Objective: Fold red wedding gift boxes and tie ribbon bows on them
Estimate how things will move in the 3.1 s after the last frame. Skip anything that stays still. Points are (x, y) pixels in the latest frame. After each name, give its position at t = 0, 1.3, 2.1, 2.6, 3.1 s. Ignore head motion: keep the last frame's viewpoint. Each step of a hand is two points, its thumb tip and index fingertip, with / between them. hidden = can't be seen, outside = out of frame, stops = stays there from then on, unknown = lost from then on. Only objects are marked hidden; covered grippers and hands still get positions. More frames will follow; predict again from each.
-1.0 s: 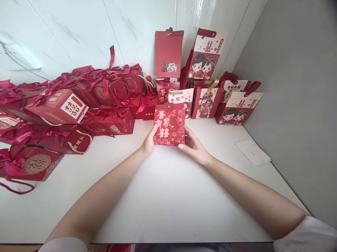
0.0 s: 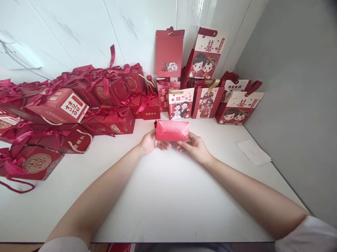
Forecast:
red floral gift box with gold characters: (172, 130) (177, 129) (115, 97) outside hidden
left hand: (160, 127)/(169, 138) (143, 124)/(159, 124) outside/(81, 62) unknown
right hand: (179, 142)/(178, 137) (179, 140)/(182, 130) (176, 157)/(174, 149) outside outside

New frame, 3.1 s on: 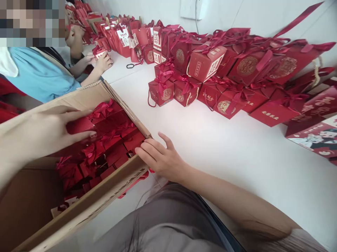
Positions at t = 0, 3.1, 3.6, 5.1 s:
red and white bride-and-groom gift box with gold strap: (319, 139) (319, 139) (319, 139) (329, 121)
left hand: (97, 135)/(90, 115) (181, 118)/(170, 105) (274, 146)/(268, 143) (268, 135)/(271, 129)
right hand: (146, 155)/(137, 151) (239, 146)/(231, 143) outside outside

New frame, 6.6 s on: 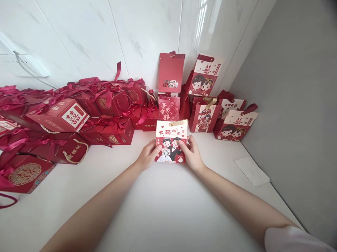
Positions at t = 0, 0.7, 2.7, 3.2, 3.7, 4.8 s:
left hand: (161, 144)/(165, 143) (164, 164)/(166, 143) unknown
right hand: (179, 141)/(182, 141) (177, 146)/(172, 152) (175, 157)/(175, 147) (177, 159)/(170, 136) (175, 156)/(169, 137) (178, 143)/(178, 133)

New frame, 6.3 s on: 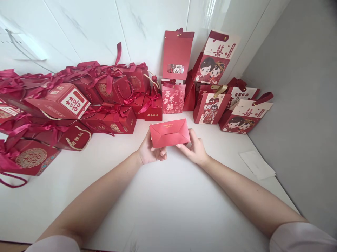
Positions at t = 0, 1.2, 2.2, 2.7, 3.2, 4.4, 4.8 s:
red and white bride-and-groom gift box with gold strap: (170, 134) (170, 138) (167, 132) (173, 139) (180, 149) (186, 149) (181, 150)
left hand: (150, 126)/(154, 148) (160, 134)/(152, 147) (157, 130)/(164, 129) (170, 143)/(166, 129) (179, 160)/(177, 144) (180, 159)/(178, 140) (177, 150)/(174, 136)
right hand: (176, 145)/(182, 136) (170, 149)/(179, 128) (174, 156)/(176, 129) (185, 136)/(192, 123) (180, 136)/(179, 135) (214, 135)/(216, 139) (197, 137)/(194, 137)

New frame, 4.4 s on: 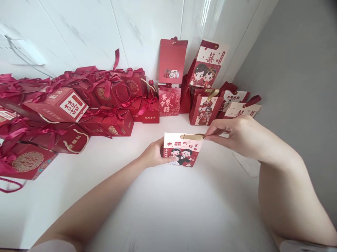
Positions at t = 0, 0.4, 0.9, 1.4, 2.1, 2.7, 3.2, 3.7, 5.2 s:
red and white bride-and-groom gift box with gold strap: (182, 150) (176, 150) (172, 151) (171, 151) (170, 149) (183, 113) stops
small square red box with ribbon bow: (119, 122) (119, 122) (119, 122) (119, 122) (119, 122) (122, 123) (142, 131) (160, 149) (154, 167)
left hand: (177, 160)/(175, 142) (174, 151)/(171, 137) (170, 139)/(168, 144) (169, 139)/(162, 148) (168, 136)/(165, 142) (129, 126)/(113, 115) (139, 129)/(134, 119) (151, 154)/(151, 145) (153, 162)/(142, 169)
right hand: (207, 136)/(209, 140) (192, 137)/(189, 138) (183, 142)/(173, 137) (186, 144)/(174, 139) (183, 140)/(176, 127) (191, 125)/(195, 104) (188, 130)/(187, 116) (175, 160)/(170, 125) (169, 161)/(165, 148)

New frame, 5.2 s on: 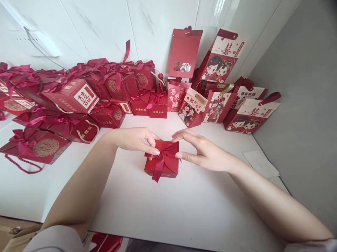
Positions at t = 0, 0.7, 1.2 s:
left hand: (161, 154)/(150, 161) (150, 165)/(149, 164) (154, 155)/(140, 157)
right hand: (177, 154)/(174, 142) (179, 171)/(181, 172) (178, 167)/(186, 174)

